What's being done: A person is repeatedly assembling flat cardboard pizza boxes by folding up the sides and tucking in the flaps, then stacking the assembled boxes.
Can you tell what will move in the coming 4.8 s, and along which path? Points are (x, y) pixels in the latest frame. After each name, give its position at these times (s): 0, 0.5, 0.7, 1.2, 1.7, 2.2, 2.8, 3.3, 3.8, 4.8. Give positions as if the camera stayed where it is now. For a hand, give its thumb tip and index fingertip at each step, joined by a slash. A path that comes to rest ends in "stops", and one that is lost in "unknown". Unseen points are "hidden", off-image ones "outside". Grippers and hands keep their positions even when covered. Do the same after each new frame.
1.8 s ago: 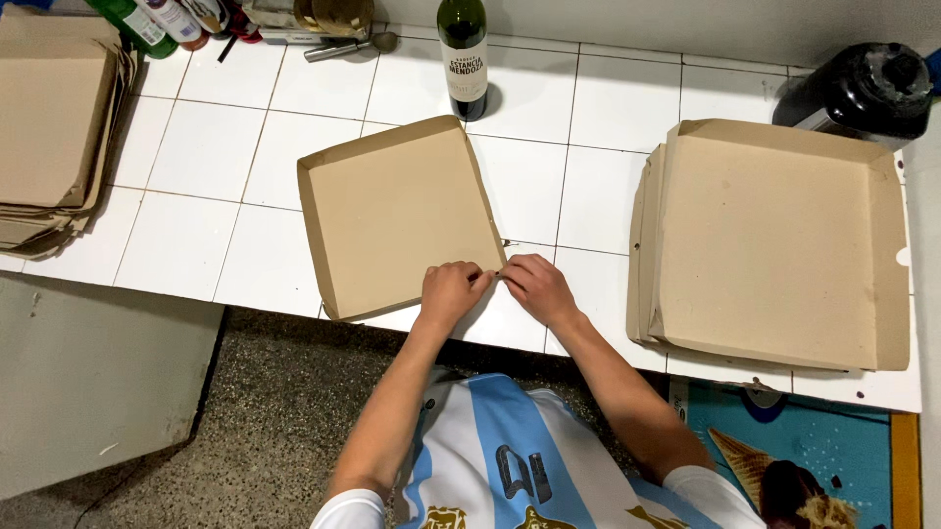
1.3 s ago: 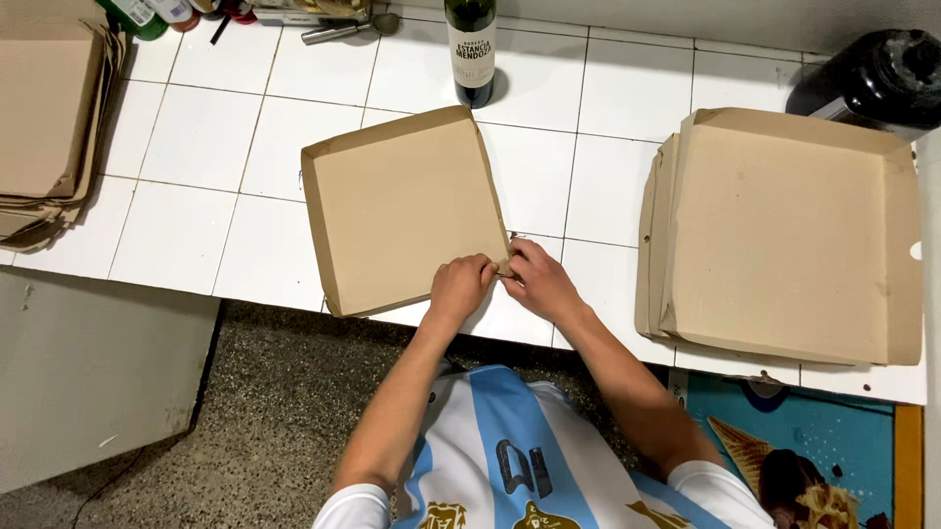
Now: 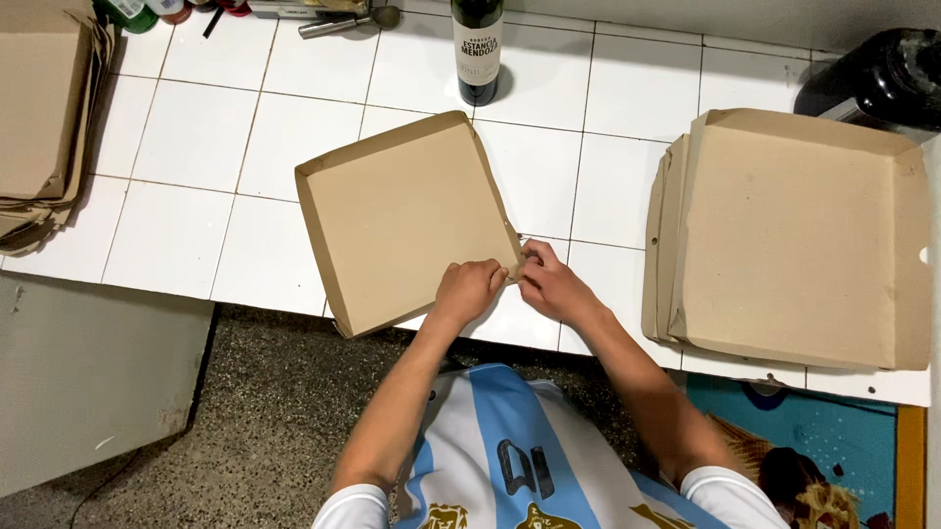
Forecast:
brown cardboard pizza box tray: (409, 222) (406, 222) (405, 226) (404, 230) (402, 230) (387, 228) (379, 210) (377, 193) stops
left hand: (503, 269)/(495, 282) (496, 281)/(496, 284) (489, 286)/(496, 282) (498, 283)/(501, 284) (497, 277)/(499, 277) (485, 324)/(475, 310) (399, 332)/(387, 320) (322, 292)/(331, 279) (436, 280)/(432, 279) (426, 285)/(427, 289)
right hand: (521, 284)/(523, 281) (513, 281)/(513, 279) (514, 277)/(515, 279) (518, 277)/(517, 277) (521, 284)/(521, 278) (501, 280)/(489, 267) (479, 274)/(458, 265) (476, 274)/(475, 265) (455, 283)/(452, 277) (456, 298)/(451, 295)

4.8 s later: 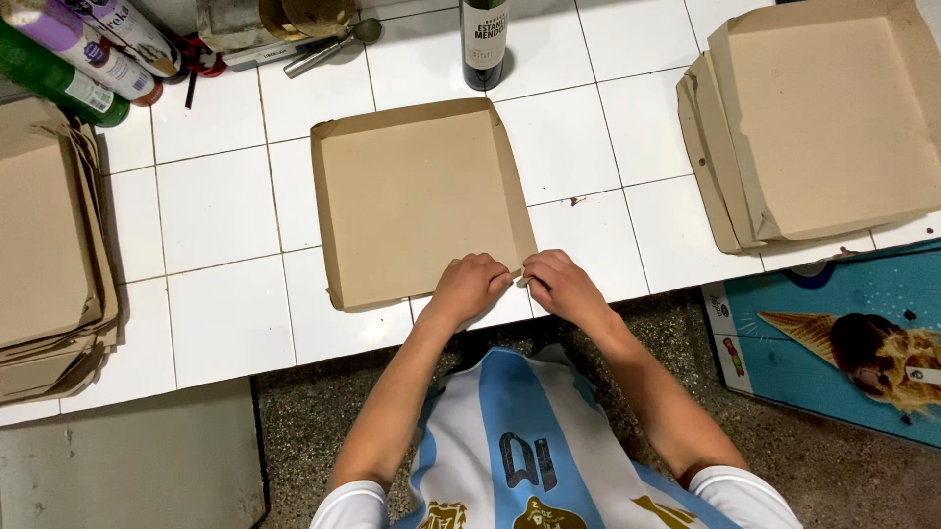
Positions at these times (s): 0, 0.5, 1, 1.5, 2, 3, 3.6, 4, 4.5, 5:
brown cardboard pizza box tray: (422, 203) (407, 206) (399, 203) (398, 203) (398, 200) (406, 200) (419, 223) (426, 259) (300, 336) (65, 356)
left hand: (507, 275)/(504, 280) (489, 304)/(472, 283) (400, 318)/(408, 305) (493, 268)/(485, 264) (488, 253)/(486, 264) (489, 277)/(485, 276) (348, 283)/(326, 272) (343, 344)/(342, 325) (221, 433)/(214, 415) outside
right hand: (532, 280)/(527, 278) (517, 291)/(503, 283) (527, 236)/(520, 221) (510, 262)/(507, 255) (509, 262)/(511, 259) (509, 255)/(516, 261) (513, 270)/(536, 218) (531, 265)/(528, 254) (400, 305)/(403, 303) (216, 333)/(227, 288)

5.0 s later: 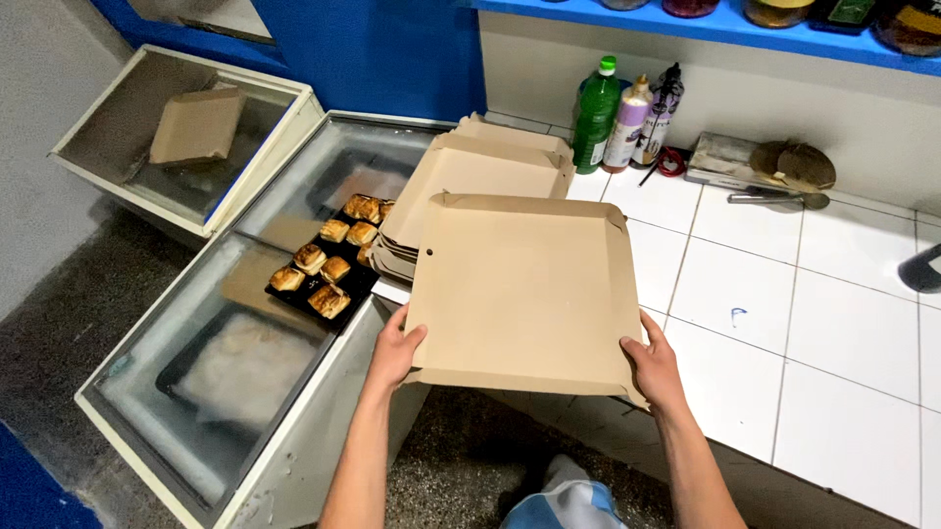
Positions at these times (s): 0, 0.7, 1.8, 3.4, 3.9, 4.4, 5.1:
brown cardboard pizza box tray: (522, 294) (471, 201) (475, 201) hidden hidden hidden hidden
left hand: (424, 326)/(415, 304) (396, 214)/(394, 200) (411, 214)/(415, 196) outside outside outside outside
right hand: (627, 343)/(640, 316) (522, 251)/(538, 228) (527, 256)/(542, 242) unknown

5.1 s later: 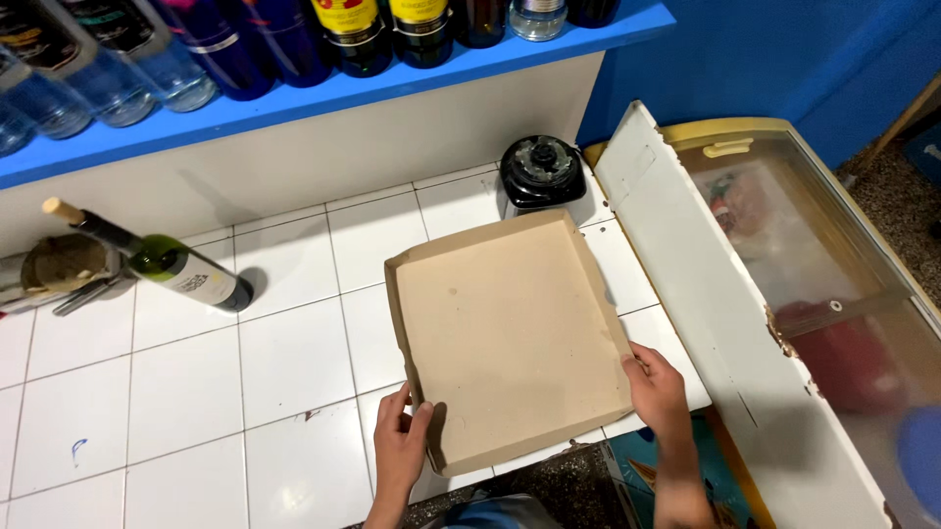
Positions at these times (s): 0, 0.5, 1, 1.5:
brown cardboard pizza box tray with notches: (510, 341) (374, 411) (161, 528) (32, 526)
left hand: (428, 403)/(411, 380) (278, 520)/(267, 471) outside outside
right hand: (628, 358)/(623, 345) (512, 418)/(511, 383) (310, 522)/(316, 480) outside/(168, 505)

